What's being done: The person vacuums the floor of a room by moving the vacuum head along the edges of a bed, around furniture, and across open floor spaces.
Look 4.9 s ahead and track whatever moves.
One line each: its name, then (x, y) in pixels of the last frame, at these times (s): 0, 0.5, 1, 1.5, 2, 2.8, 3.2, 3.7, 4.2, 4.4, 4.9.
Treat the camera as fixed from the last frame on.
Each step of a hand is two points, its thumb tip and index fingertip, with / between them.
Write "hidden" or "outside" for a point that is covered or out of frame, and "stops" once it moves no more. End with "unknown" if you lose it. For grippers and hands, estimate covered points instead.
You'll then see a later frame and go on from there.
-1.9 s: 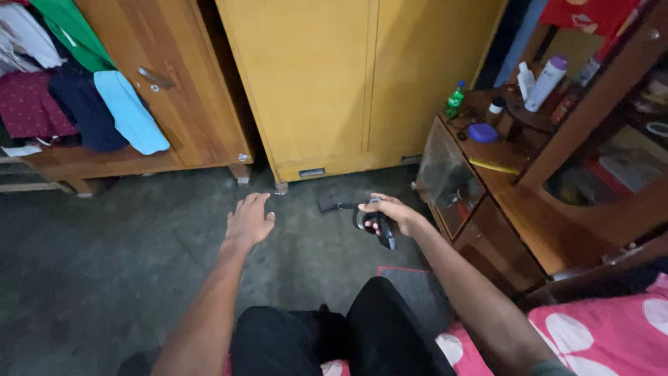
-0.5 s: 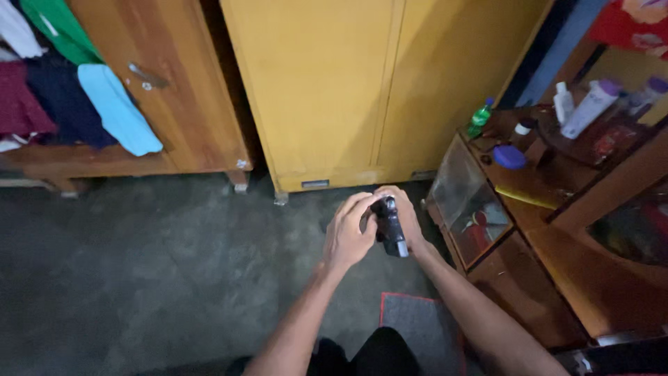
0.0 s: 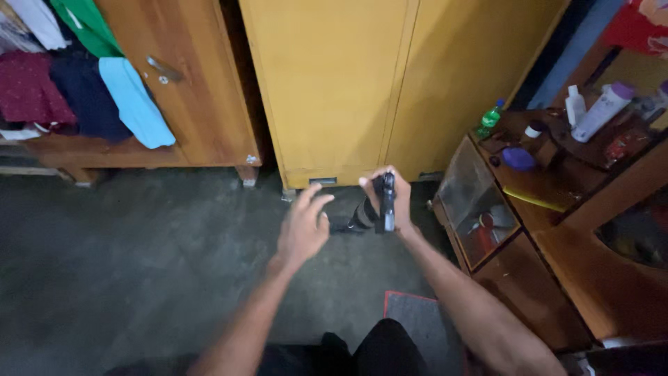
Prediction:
black stick vacuum cleaner: (371, 212) (362, 208) (363, 207) (373, 226) (404, 254) (391, 262) (378, 253) (346, 229) (379, 249) (357, 234) (378, 258)
left hand: (323, 217)/(328, 196) (256, 194)/(262, 179) (366, 236)/(354, 173) (386, 260)/(372, 188) (407, 295)/(407, 216) (223, 235)/(219, 211) (198, 237)/(192, 220) (220, 218)/(211, 205) (227, 212)/(218, 198) (226, 210)/(215, 195) (210, 227)/(199, 207)
right hand: (362, 179)/(372, 180) (353, 177)/(366, 174) (354, 181)/(364, 176) (391, 206)/(372, 188) (385, 218)/(398, 216) (413, 271)/(421, 265) (402, 259)/(396, 247) (370, 236)/(361, 219) (412, 263)/(399, 240) (384, 248)/(375, 227) (410, 274)/(398, 251)

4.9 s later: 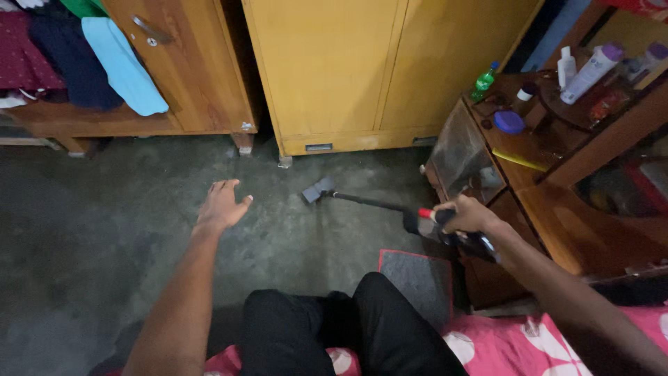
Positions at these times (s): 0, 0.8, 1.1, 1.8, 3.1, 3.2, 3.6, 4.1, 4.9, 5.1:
black stick vacuum cleaner: (413, 219) (418, 225) (390, 210) (413, 219) (400, 218) (402, 223) (405, 232) (411, 228) (419, 227) (417, 225)
left hand: (249, 199)/(235, 180) (261, 203)/(246, 180) (261, 211)/(246, 187) (290, 260)/(269, 244) (285, 260)/(268, 238) (283, 261)/(264, 240) (283, 262)/(266, 241) (279, 261)/(268, 243) (287, 254)/(274, 238) (291, 263)/(274, 248)
right hand: (447, 231)/(433, 211) (450, 241)/(439, 222) (417, 225)/(413, 205) (439, 239)/(435, 221) (417, 237)/(419, 216) (419, 243)/(421, 225) (426, 255)/(425, 234) (431, 251)/(432, 224) (445, 252)/(440, 228) (441, 249)/(436, 225)

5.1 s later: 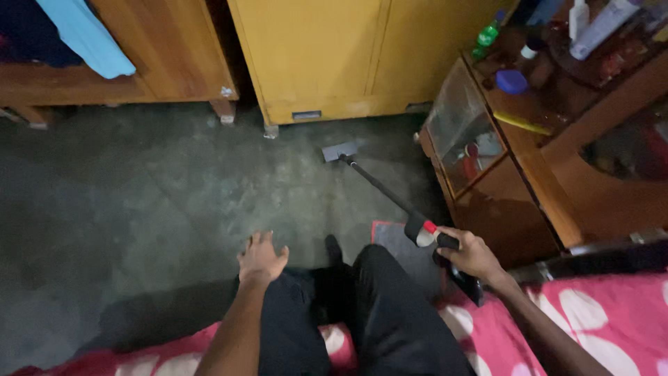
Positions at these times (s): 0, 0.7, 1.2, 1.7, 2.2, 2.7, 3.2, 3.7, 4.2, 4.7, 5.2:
black stick vacuum cleaner: (417, 225) (430, 178) (359, 146) (285, 119) (250, 139) (234, 138) (254, 134) (268, 143) (256, 155) (257, 160) (270, 158)
left hand: (284, 249)/(268, 233) (284, 218)/(266, 204) (234, 188)/(208, 184) (220, 214)/(190, 227) (257, 219)/(237, 247) (297, 209)/(284, 238) (324, 210)/(317, 240) (324, 206)/(313, 234) (335, 201)/(326, 228) (352, 199)/(345, 226) (366, 210)/(362, 238)
right hand: (440, 252)/(437, 226) (460, 190)/(445, 173) (379, 148)/(369, 140) (303, 113)/(292, 112) (262, 129)/(255, 134) (246, 129)/(234, 135) (266, 120)/(252, 126) (279, 128)/(265, 135) (266, 142)/(251, 150) (264, 147)/(249, 156) (279, 142)/(261, 150)

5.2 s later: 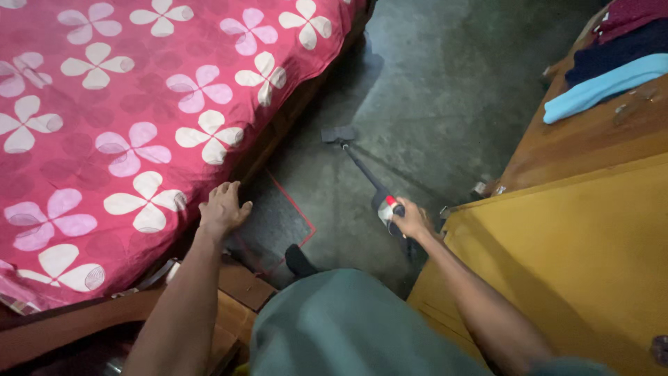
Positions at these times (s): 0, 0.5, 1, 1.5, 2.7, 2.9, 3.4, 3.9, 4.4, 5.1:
black stick vacuum cleaner: (383, 200) (382, 209) (355, 195) (306, 160) (282, 179) (303, 164) (303, 159) (302, 145) (296, 155) (292, 192)
left hand: (250, 205)/(236, 181) (243, 203)/(229, 177) (349, 203)/(344, 201) (305, 174)/(299, 183) (272, 195)/(274, 195) (303, 176)/(301, 179) (303, 166)/(286, 170) (301, 151)/(293, 155) (300, 161)/(289, 167) (291, 204)/(282, 203)
right hand: (391, 218)/(399, 200) (388, 230)/(395, 217) (362, 201)/(362, 203) (372, 182)/(373, 184) (467, 181)/(470, 173) (463, 174)/(467, 164) (453, 177)/(458, 169) (437, 175)/(444, 167) (438, 180)/(446, 167) (444, 189)/(447, 175)

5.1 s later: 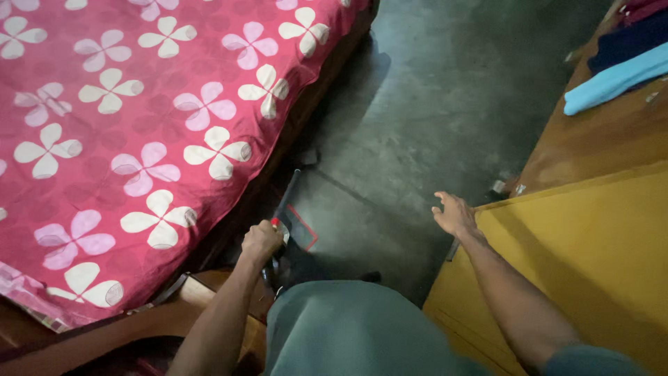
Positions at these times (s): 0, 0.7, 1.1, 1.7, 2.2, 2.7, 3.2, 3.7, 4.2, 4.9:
black stick vacuum cleaner: (279, 219) (278, 221) (291, 193) (288, 176) (282, 172) (297, 146) (310, 137) (321, 129) (348, 110) (349, 104)
left hand: (277, 232)/(270, 231) (279, 229)/(269, 233) (292, 199)/(282, 202) (286, 189)/(277, 187) (282, 188)/(274, 183) (294, 159)/(288, 159) (306, 151)/(300, 150) (321, 145)/(316, 140) (348, 126)/(339, 123) (347, 118)/(341, 114)
right hand: (433, 209)/(437, 193) (435, 221)/(438, 205) (437, 189)/(440, 174) (420, 200)/(425, 186) (428, 200)/(437, 186) (428, 189)/(436, 177) (439, 177)/(447, 165) (459, 161)/(466, 150) (481, 145)/(486, 133) (479, 137)/(486, 128)

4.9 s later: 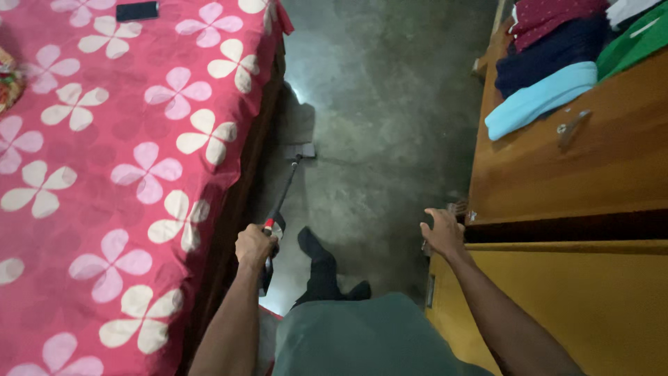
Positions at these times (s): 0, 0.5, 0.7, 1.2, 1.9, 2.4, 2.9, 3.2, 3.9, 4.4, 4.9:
black stick vacuum cleaner: (273, 219) (261, 212) (271, 190) (287, 168) (345, 90) (361, 67) (354, 46) (362, 18) outside outside outside
left hand: (273, 239)/(266, 231) (258, 235)/(252, 223) (271, 210)/(265, 202) (285, 188)/(278, 178) (343, 104)/(336, 99) (361, 77)/(355, 78) (354, 59)/(344, 54) (362, 29)/(353, 29) outside outside outside
right hand: (423, 225)/(428, 211) (424, 210)/(432, 196) (414, 199)/(421, 185) (444, 171)/(449, 156) (493, 105)/(496, 91) (502, 85)/(503, 71) (504, 61)/(506, 47) (499, 39)/(501, 26) outside outside outside

